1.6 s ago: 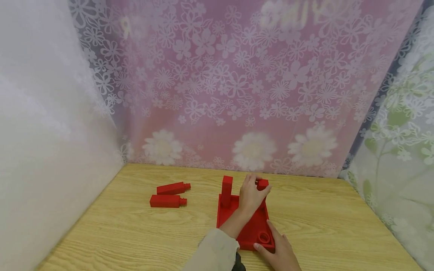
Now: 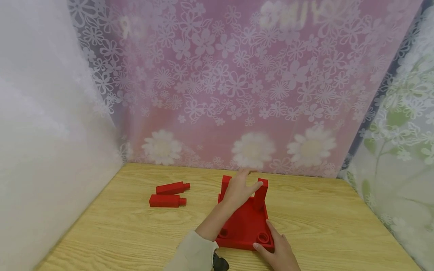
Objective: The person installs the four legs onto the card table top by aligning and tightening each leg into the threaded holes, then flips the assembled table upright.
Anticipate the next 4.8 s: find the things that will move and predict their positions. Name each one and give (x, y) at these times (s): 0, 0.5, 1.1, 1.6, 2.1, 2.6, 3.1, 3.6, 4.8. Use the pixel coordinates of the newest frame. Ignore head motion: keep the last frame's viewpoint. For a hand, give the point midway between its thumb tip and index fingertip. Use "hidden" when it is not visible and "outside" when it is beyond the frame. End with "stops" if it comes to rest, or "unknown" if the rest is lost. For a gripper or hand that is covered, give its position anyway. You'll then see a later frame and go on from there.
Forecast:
red table leg: (167, 200) (167, 200) (167, 200) (168, 200) (168, 201) (169, 202) (173, 201) (180, 196) (202, 203)
left hand: (265, 176) (221, 174) (181, 187) (170, 198) (168, 200) (169, 203) (173, 202) (180, 196) (204, 194)

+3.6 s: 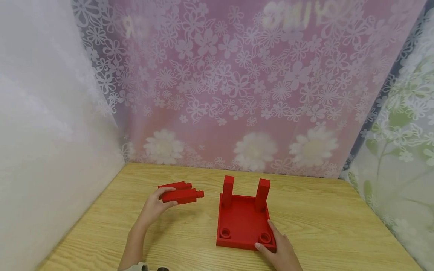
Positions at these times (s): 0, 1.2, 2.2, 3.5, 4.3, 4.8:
red table leg: (182, 196) (205, 203) (221, 216) (225, 218) stops
left hand: (182, 196) (207, 194) (230, 206) (235, 207) stops

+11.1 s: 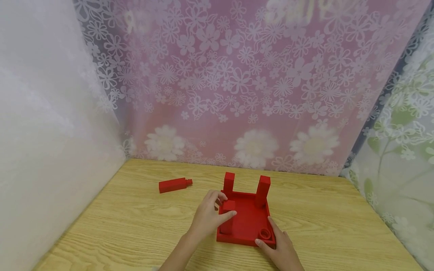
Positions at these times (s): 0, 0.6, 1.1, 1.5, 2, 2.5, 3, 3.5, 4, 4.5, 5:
left hand: (236, 206) (235, 205) (238, 205) (240, 208) (236, 204) (235, 207) (239, 206) (236, 208) (236, 208) (224, 193) (182, 178)

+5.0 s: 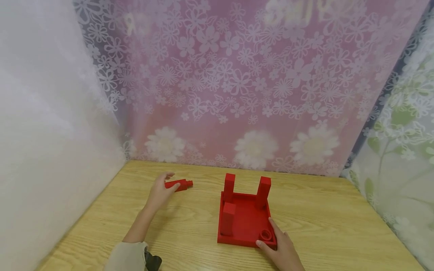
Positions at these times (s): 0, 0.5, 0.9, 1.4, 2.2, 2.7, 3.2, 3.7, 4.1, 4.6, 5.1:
red table leg: (177, 185) (177, 186) (177, 187) (179, 187) (190, 182) (199, 182) (213, 182) (230, 185) (243, 191) (253, 194) (258, 196)
left hand: (183, 179) (176, 186) (177, 188) (178, 187) (188, 183) (197, 183) (210, 182) (226, 184) (240, 188) (250, 191) (256, 191)

